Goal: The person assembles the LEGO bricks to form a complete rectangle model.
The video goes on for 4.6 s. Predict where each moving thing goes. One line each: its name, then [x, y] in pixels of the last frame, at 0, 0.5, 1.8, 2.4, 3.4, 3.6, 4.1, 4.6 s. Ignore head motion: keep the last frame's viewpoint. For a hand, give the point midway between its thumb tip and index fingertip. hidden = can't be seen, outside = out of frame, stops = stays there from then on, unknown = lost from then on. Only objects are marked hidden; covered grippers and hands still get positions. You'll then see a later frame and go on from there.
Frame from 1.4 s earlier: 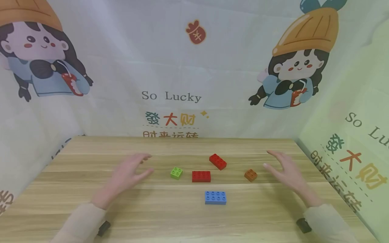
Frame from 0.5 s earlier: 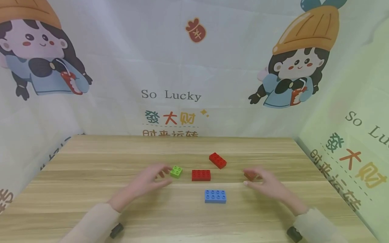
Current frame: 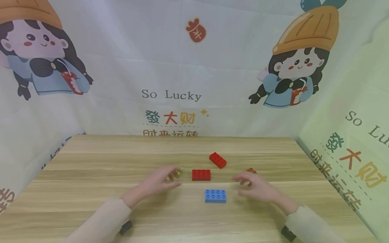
long red LEGO brick: [201, 175] [201, 175] [201, 174] [200, 177] [193, 187] [195, 188] stops
long blue LEGO brick: [215, 196] [215, 196] [217, 195] [219, 192] [223, 186] [223, 186] [218, 185] [218, 186]
left hand: [178, 173] [186, 172] [191, 171] [189, 174] [182, 182] [183, 183] [186, 182] [187, 182]
right hand: [226, 180] [219, 187] [217, 189] [219, 186] [223, 181] [222, 180] [218, 180] [218, 180]

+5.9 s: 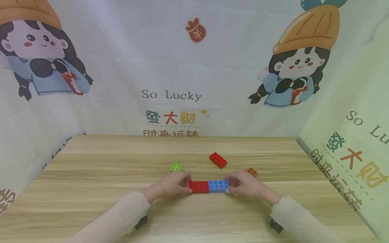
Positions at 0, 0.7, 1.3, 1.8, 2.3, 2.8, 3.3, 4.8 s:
long red LEGO brick: [218, 160] [218, 160] [218, 160] [218, 160] [218, 160] [217, 160] [218, 161] [222, 171]
right hand: [218, 181] [224, 164] [217, 156] [214, 155] [213, 156] [213, 157] [213, 158] [217, 168]

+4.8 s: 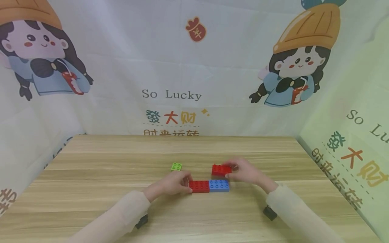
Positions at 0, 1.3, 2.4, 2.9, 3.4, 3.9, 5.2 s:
long red LEGO brick: [222, 170] [212, 180] [209, 181] stops
left hand: [188, 182] [188, 182] [188, 181] [197, 177] stops
right hand: [217, 167] [209, 176] stops

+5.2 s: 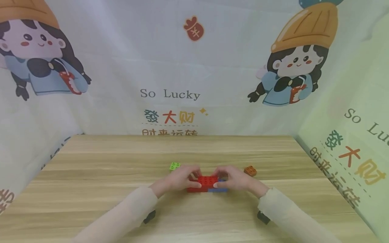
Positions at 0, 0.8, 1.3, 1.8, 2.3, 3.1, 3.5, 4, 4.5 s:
small orange LEGO brick: [250, 171] [250, 171] [250, 171] [250, 171] [250, 171] [248, 174] [242, 177] [234, 181] [228, 180]
right hand: [207, 177] [206, 177] [226, 161] [240, 158] [240, 167] [239, 169] [235, 174] [227, 177] [221, 176]

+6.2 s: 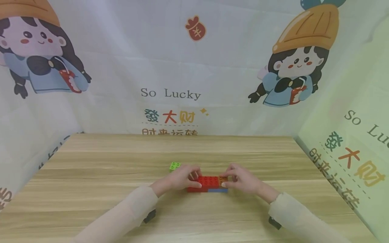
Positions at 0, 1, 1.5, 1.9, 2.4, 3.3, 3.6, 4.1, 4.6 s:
left hand: [196, 177] [196, 178] [196, 178] [196, 178] [194, 173] [176, 159] [175, 160] [175, 162] [175, 164]

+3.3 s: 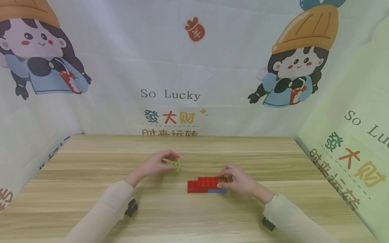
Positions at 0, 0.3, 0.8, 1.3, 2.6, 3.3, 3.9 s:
small lime green LEGO brick: [175, 166] [175, 166] [175, 166] [175, 167] [180, 173] [189, 180] [192, 181]
left hand: [176, 160] [174, 161] [175, 162] [174, 164] [180, 170] [187, 176] [191, 178]

